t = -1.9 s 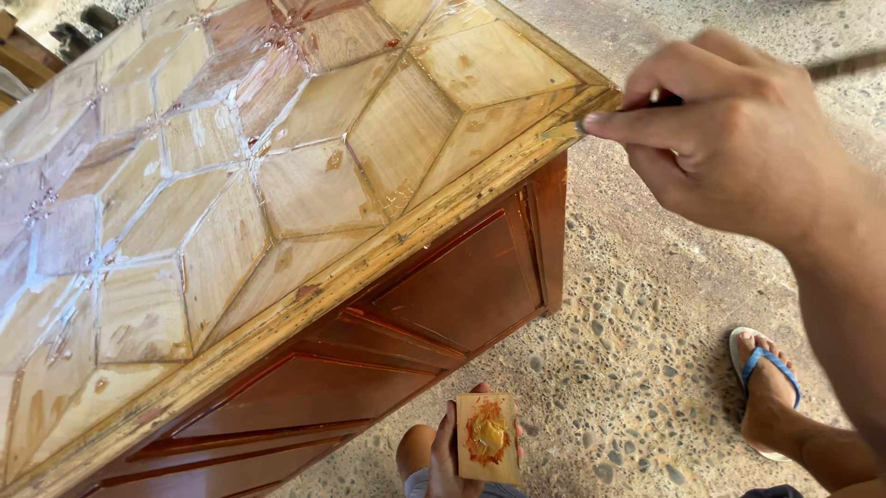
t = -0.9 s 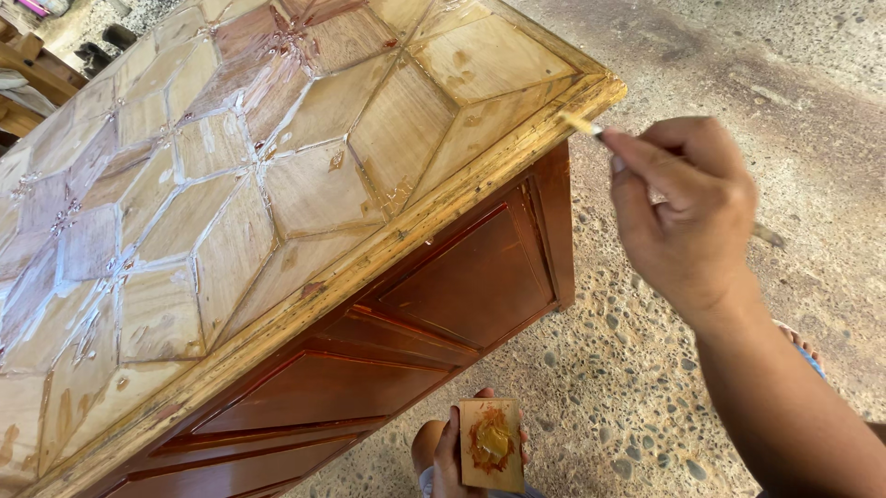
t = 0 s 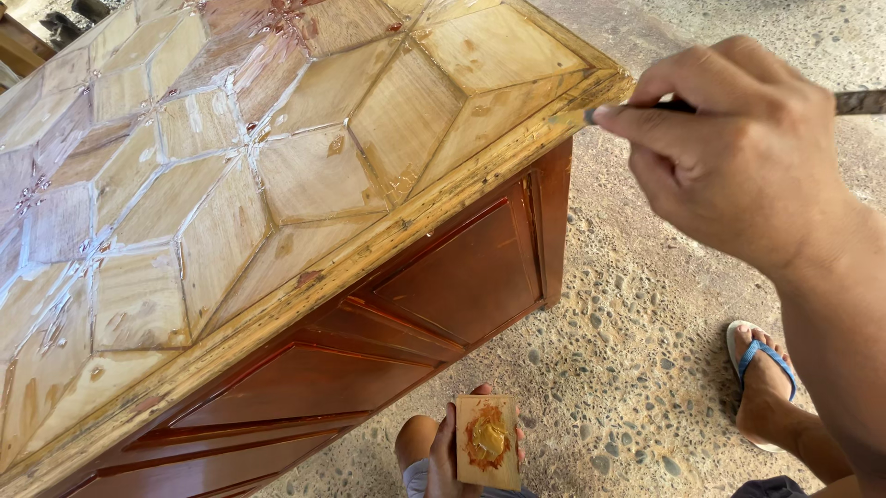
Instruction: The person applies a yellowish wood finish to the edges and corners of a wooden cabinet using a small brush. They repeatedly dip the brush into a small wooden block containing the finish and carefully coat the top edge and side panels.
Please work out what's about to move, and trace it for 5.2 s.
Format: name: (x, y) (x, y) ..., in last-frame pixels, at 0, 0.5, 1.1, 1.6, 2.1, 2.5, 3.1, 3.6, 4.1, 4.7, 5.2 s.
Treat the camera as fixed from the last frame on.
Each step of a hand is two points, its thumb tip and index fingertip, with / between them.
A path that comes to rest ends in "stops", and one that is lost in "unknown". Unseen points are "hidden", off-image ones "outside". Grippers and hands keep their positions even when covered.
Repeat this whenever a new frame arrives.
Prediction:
thin metal applicator with black grip: (713, 109) (729, 100) (652, 194) (666, 208) (680, 154) (686, 84) (699, 96) (643, 125) (641, 113) stops
left hand: (448, 400)/(488, 387) (447, 398)/(486, 383) (446, 398)/(488, 383) (449, 393)/(490, 378) (450, 399)/(491, 385) (446, 405)/(490, 388) (446, 406)/(489, 389) (444, 409)/(491, 393) (444, 412)/(491, 394) stops
right hand: (612, 118)/(601, 126) (659, 110)/(640, 119) (613, 165)/(595, 152) (631, 204)/(608, 193) (616, 163)/(586, 167) (636, 105)/(591, 125) (644, 129)/(604, 141) (582, 166)/(545, 173) (592, 151)/(548, 161) (588, 154)/(555, 160) (591, 139)/(565, 153)

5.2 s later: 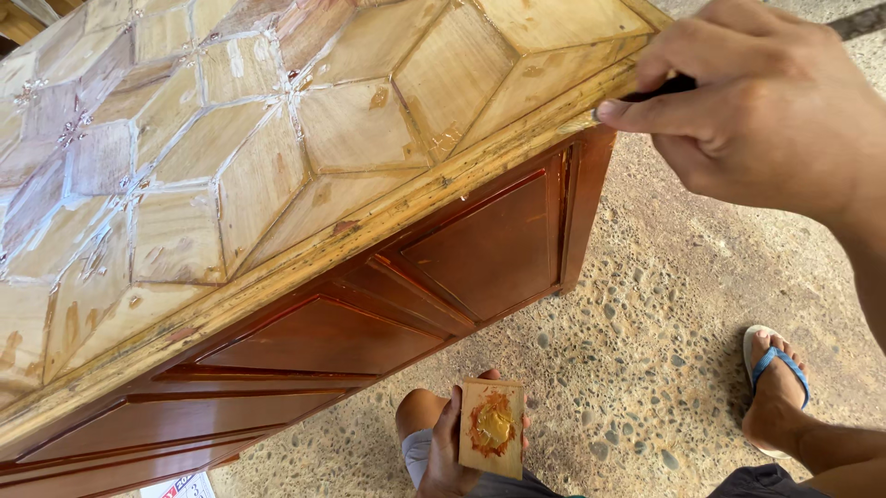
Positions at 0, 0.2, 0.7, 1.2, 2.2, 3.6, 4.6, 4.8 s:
small wooden block with yellow paste: (491, 427) (492, 427) (490, 424) (505, 305) (469, 358) (504, 398) stops
thin metal applicator with black grip: (706, 77) (711, 92) (689, 134) (618, 370) (702, 178) (674, 39) (683, 115) (679, 120)
left hand: (453, 384)/(497, 374) (453, 386)/(499, 372) (452, 380)/(500, 369) (445, 279)/(491, 250) (416, 340)/(448, 312) (451, 395)/(475, 358) stops
right hand: (645, 108)/(615, 122) (641, 124)/(597, 130) (627, 157)/(598, 164) (595, 375)/(585, 331) (637, 168)/(620, 158) (626, 79)/(607, 96) (620, 127)/(601, 124) (616, 127)/(594, 130)

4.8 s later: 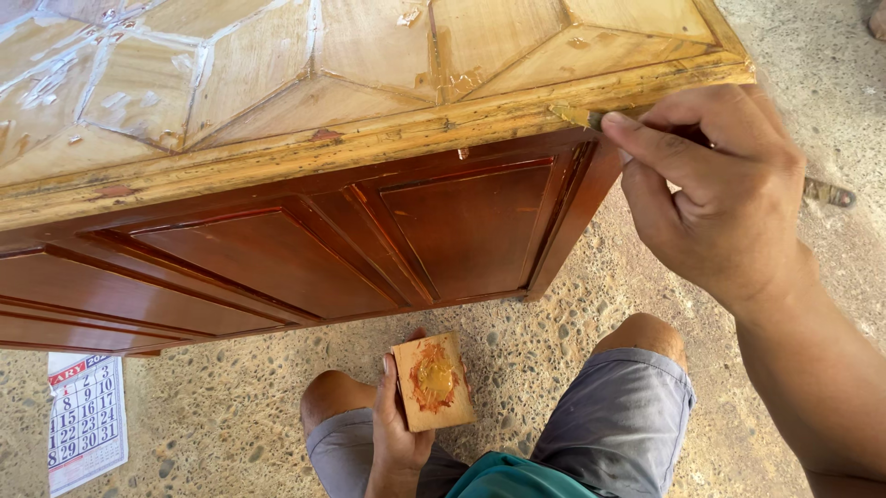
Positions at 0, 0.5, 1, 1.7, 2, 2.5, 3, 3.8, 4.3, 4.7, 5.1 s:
small wooden block with yellow paste: (433, 382) (435, 385) (453, 289) (429, 280) (376, 373) (383, 386) stops
thin metal applicator with black grip: (699, 152) (723, 113) (594, 310) (553, 333) (624, 204) (629, 127) (635, 130) (651, 116) (642, 134) (642, 135) (580, 180)
left hand: (384, 360)/(421, 334) (386, 361)/(424, 336) (392, 277)/(435, 249) (366, 273)/(409, 240) (330, 349)/(371, 319) (341, 360)/(371, 348) stops
right hand: (635, 140)/(612, 133) (674, 119)/(641, 115) (568, 316)/(556, 274) (512, 347)/(484, 327) (592, 197)/(567, 178) (579, 136)/(546, 132) (560, 133)/(540, 138) (593, 136)/(551, 129) (566, 152)/(530, 143) (560, 127)/(539, 118) (528, 149)/(517, 136)

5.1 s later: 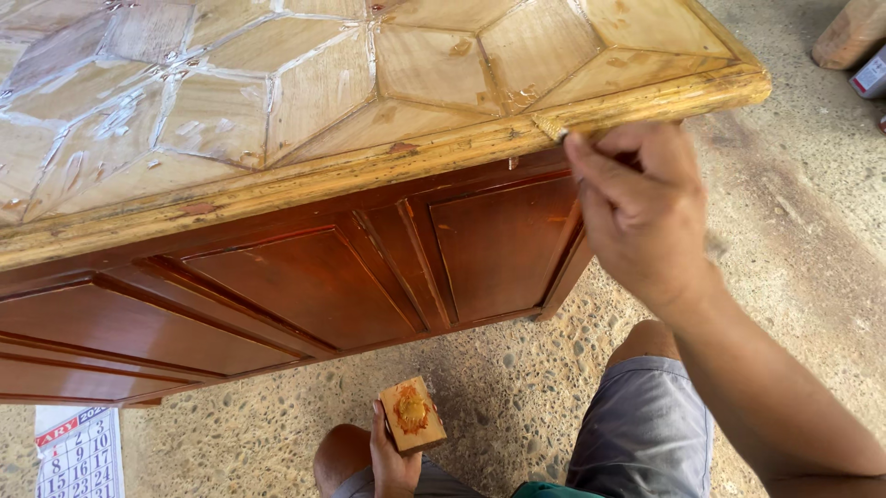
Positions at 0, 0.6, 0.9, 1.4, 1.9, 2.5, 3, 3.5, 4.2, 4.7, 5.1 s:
small wooden block with yellow paste: (411, 415) (398, 437) (387, 430) (385, 422) (393, 422) (393, 422) (415, 392) (465, 289) (440, 294) stops
thin metal applicator with black grip: (626, 183) (631, 229) (658, 232) (700, 174) (737, 154) (648, 233) (640, 236) (580, 369) (636, 231) (579, 217) (577, 217)
left hand: (371, 393)/(401, 378) (366, 390)/(412, 372) (364, 383)/(407, 371) (364, 376)/(408, 371) (373, 376)/(420, 379) (372, 376)/(422, 382) (388, 353)/(431, 349) (408, 256)/(456, 238) (391, 255)/(448, 242) stops
right hand: (574, 158)/(565, 147) (587, 188)/(574, 166) (587, 187)/(571, 186) (615, 163)/(586, 162) (655, 144)/(625, 141) (594, 181)/(579, 177) (613, 215)/(598, 197) (524, 358)/(506, 330) (581, 206)/(565, 196) (550, 201)/(535, 178) (556, 199)/(542, 173)

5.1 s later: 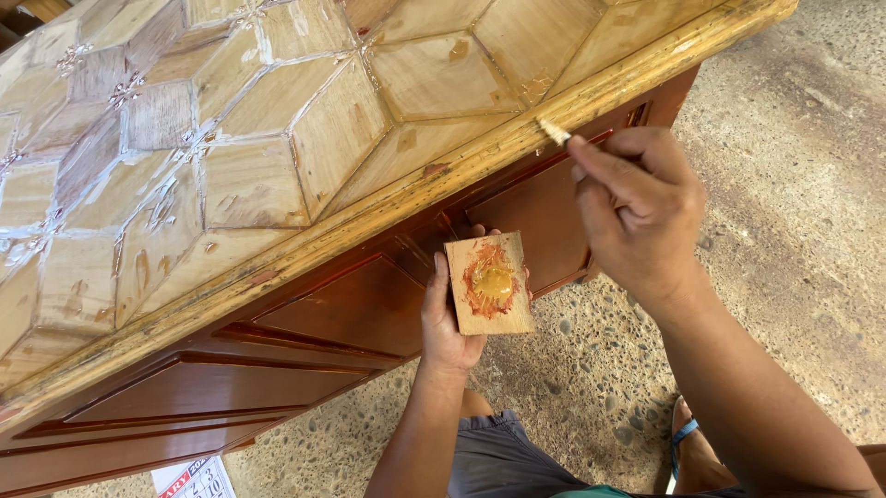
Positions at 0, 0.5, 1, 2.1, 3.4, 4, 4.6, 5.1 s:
small wooden block with yellow paste: (490, 284) (492, 281) (494, 278) (491, 277) (510, 263) stops
thin metal applicator with black grip: (616, 180) (603, 200) (610, 195) (709, 124) (678, 72) (638, 36) (644, 25) (628, 12)
left hand: (434, 257)/(482, 231) (435, 255)/(482, 231) (439, 255)/(481, 228) (438, 253)/(479, 229) (455, 247)/(483, 220) stops
right hand: (589, 167)/(570, 146) (560, 185)/(546, 171) (571, 177)/(560, 167) (643, 125)/(629, 125) (622, 109)/(601, 111) (606, 76)/(582, 90) (609, 66)/(582, 83) (603, 60)/(575, 79)

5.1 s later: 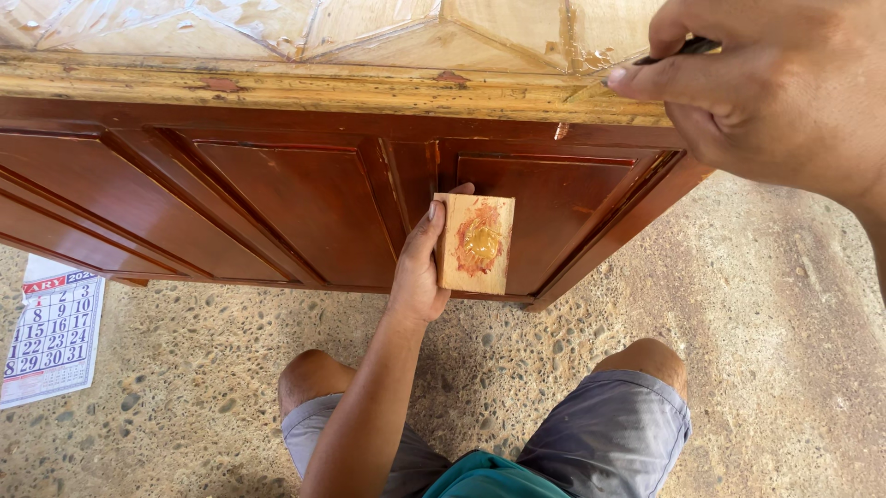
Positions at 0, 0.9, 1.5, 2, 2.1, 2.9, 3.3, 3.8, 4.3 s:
small wooden block with yellow paste: (475, 243) (480, 248) (460, 311) (454, 278) (455, 278) (429, 278) (418, 282) (432, 299) (433, 301)
thin metal applicator with black grip: (713, 44) (703, 117) (723, 160) (571, 296) (567, 285) (548, 256) (519, 315) (507, 327) (514, 336)
left hand: (433, 205)/(470, 192) (439, 208)/(474, 194) (424, 272)/(457, 257) (402, 248)/(443, 226) (401, 244)/(443, 222) (379, 245)/(424, 232) (364, 257)/(419, 240) (391, 255)/(449, 259) (393, 259)/(453, 264)
right hand: (663, 83)/(627, 85) (629, 121)/(613, 118) (648, 153)/(631, 144) (538, 293)/(520, 273) (528, 282)/(510, 264) (502, 248)/(484, 238) (506, 324)/(498, 304) (489, 342)/(469, 325) (499, 350)/(480, 334)

